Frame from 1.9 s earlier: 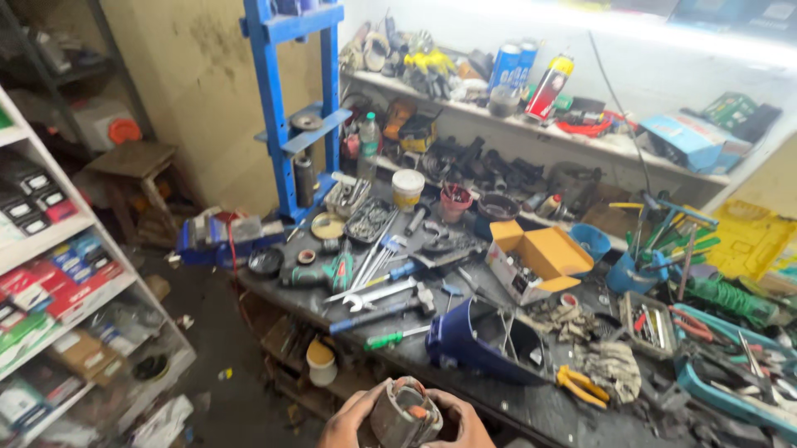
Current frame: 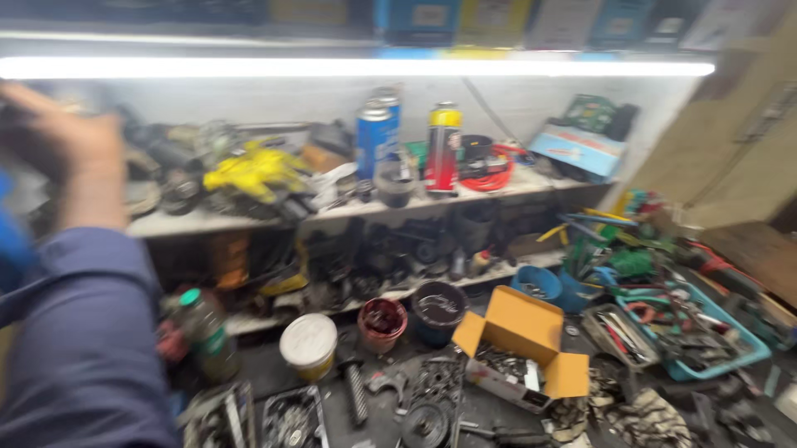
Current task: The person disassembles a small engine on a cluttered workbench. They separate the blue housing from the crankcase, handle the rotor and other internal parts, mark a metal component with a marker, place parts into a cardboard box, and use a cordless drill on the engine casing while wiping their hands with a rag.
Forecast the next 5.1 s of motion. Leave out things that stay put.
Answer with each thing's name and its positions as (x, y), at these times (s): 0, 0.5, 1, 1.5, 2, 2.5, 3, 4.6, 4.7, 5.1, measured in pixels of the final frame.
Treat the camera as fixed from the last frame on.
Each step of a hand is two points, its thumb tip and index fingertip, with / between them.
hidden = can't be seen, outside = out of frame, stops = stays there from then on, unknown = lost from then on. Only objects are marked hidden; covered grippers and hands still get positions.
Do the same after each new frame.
blue motor housing: outside outside outside outside outside outside outside (760, 255) (741, 257) (746, 266)

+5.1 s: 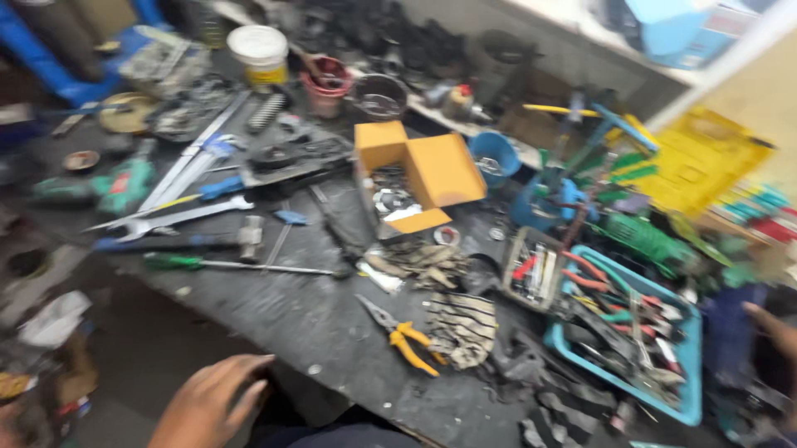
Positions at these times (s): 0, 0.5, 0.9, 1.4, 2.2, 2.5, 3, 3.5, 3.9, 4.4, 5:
blue motor housing: (761, 326) (712, 308) stops
cream rag with dark stripes: (461, 327) (461, 327) (461, 327) (461, 327) (461, 327) (446, 324) (293, 327) (271, 325) (281, 323) (291, 337) (297, 338)
dirty brownish striped rag: (417, 263) (417, 263) (417, 263) (417, 263) (417, 263) (417, 263) (417, 263) (422, 258) (321, 342) hidden hidden
square metal plate with a hole: (380, 275) (380, 275) (380, 275) (380, 275) (380, 275) (380, 275) (380, 275) (380, 275) (380, 275) (384, 278) (402, 231)
small dark metal part: (342, 270) (342, 270) (348, 265) (365, 219) hidden hidden hidden hidden hidden hidden hidden
left hand: (263, 388)/(264, 357) (275, 333)/(278, 317) (253, 331)/(261, 318) (243, 319)/(253, 308) (234, 338)/(244, 329) (242, 346)/(251, 339) (283, 348)/(306, 317) (273, 325)/(290, 320) (285, 351)/(302, 331) (269, 356)/(285, 313) (269, 359)/(278, 319)

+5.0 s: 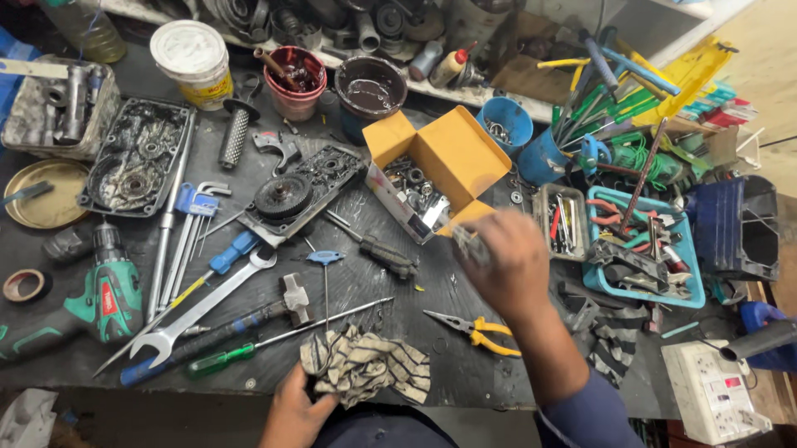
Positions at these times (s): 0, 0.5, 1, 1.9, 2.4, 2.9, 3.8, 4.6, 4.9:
cream rag with dark stripes: (364, 365) (353, 380) (444, 333) (398, 353) (536, 327) (535, 311) (450, 338) (474, 362) (506, 323)
square metal plate with a hole: (471, 246) (406, 188) stops
left hand: (336, 390)/(324, 348) (337, 369)/(352, 358) (427, 417)/(441, 366) (399, 382)/(411, 330) (153, 339)/(194, 340) (148, 328)/(258, 291) (467, 388)/(459, 262) (390, 248)/(420, 234) (428, 277)/(462, 248)
right hand: (458, 243)/(466, 229) (370, 405)/(357, 374) (473, 290)/(439, 310) (413, 334)/(421, 300) (541, 310)/(545, 292) (431, 349)/(443, 316) (490, 368)/(464, 315) (536, 377)/(505, 362) (522, 378)/(538, 322)

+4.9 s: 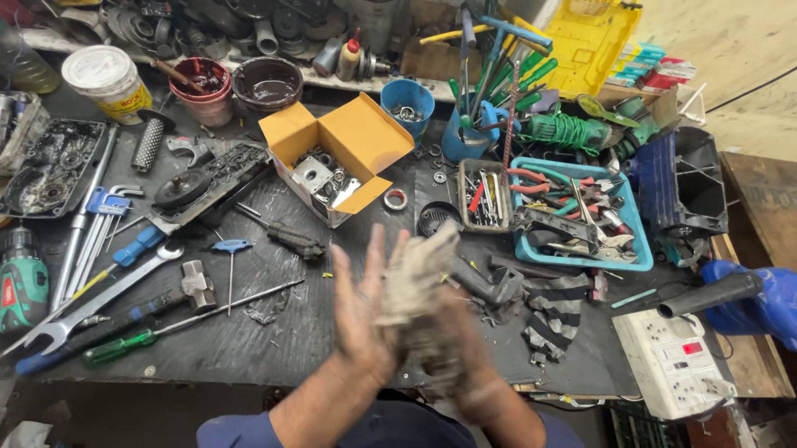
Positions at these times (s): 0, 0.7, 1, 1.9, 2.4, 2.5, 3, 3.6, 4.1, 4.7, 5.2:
cream rag with dark stripes: (418, 296) (436, 287) (405, 319) (477, 299) (410, 368) (429, 341) (397, 348) (223, 393) (152, 388) (104, 361) (1, 401)
long green-handled screwdriver: (194, 319) (194, 319) (194, 319) (194, 319) (194, 319) (194, 319) (194, 319) (194, 319) (194, 319) (194, 319) (221, 328)
left hand: (328, 253)/(380, 229) (452, 364)/(473, 307) (417, 335)/(413, 308) (286, 325)/(381, 234) outside/(493, 362) outside/(525, 402) (477, 433)/(509, 409) (244, 388)/(209, 357) (172, 392)/(159, 366) (118, 361)/(95, 324) outside/(21, 354)
right hand: (423, 346)/(438, 287) (478, 283)/(437, 266) (484, 349)/(392, 323) (505, 284)/(494, 231) (455, 294)/(395, 308) (444, 287)/(395, 303) (437, 297)/(378, 310) (324, 351)/(323, 335) (305, 342)/(307, 331) (278, 373)/(278, 356) (176, 376)/(158, 350)

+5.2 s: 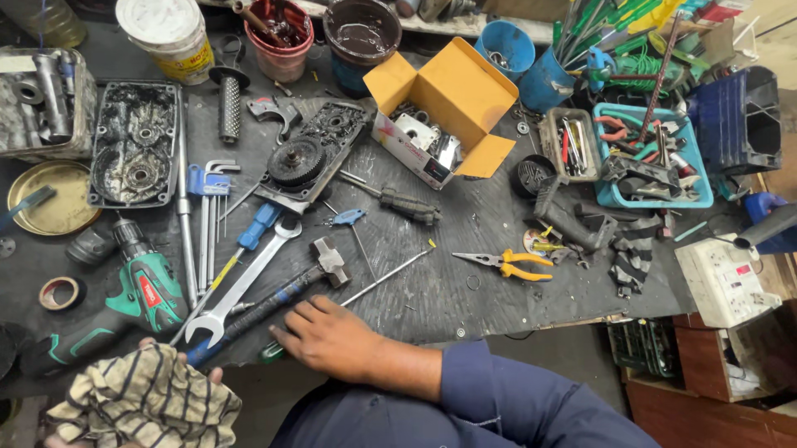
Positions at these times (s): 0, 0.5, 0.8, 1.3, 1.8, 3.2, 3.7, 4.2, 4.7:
cream rag with dark stripes: (147, 398) (409, 322) (483, 345) (375, 244) (397, 257) (446, 297) (444, 302) (464, 287) (481, 282)
long green-handled screwdriver: (349, 301) (489, 315) (556, 315) (694, 308) (691, 253) hidden hidden hidden hidden
grey cloth: hidden hidden (565, 256) (565, 256) (565, 256) (565, 256) (565, 256) (540, 260) (588, 320)
left hand: (65, 412)/(127, 350) (434, 396)/(428, 332) (470, 342)/(482, 320) (387, 268)/(383, 237) (375, 280)/(394, 241) (427, 320)/(440, 279) (426, 322)/(437, 284) (444, 314)/(458, 276) (461, 305)/(477, 268)
right hand: (299, 349)/(272, 327) (618, 296)/(552, 308) (671, 278)/(634, 302) outside/(774, 335) outside/(769, 251) unknown

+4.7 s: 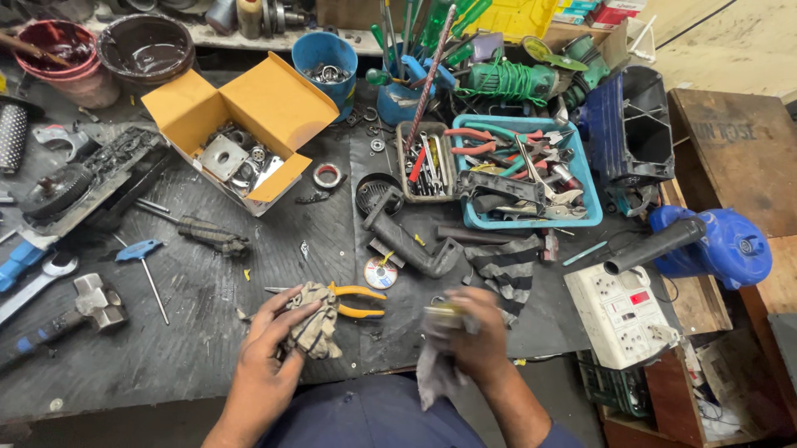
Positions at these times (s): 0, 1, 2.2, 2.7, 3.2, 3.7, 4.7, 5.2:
cream rag with dark stripes: (311, 320) (309, 331) (488, 283) stops
grey cloth: (438, 363) (421, 332) (446, 294) (461, 292) stops
black plastic tool handle: (408, 246) (524, 241) (520, 265) stops
metal casing plate with large gear: (90, 187) (90, 187) (90, 187) (90, 187) (90, 187) (90, 187) (112, 186) (114, 270)
hammer with blue and black handle: (30, 341) (30, 341) (30, 341) (30, 341) (42, 356) (5, 355) stops
left hand: (300, 347)/(315, 304) (300, 349)/(313, 308) (347, 333)/(361, 309) (132, 353)/(114, 326) (110, 335)/(87, 318) (123, 260)/(38, 210) (122, 204)/(75, 166) (119, 346)/(94, 265)
right hand: (443, 316)/(455, 295) (513, 286)/(536, 264) (459, 319)/(455, 304) (407, 295)/(410, 278) (356, 309)/(353, 292) (321, 345)/(320, 325) (327, 371)/(330, 351) (339, 342)/(336, 318)

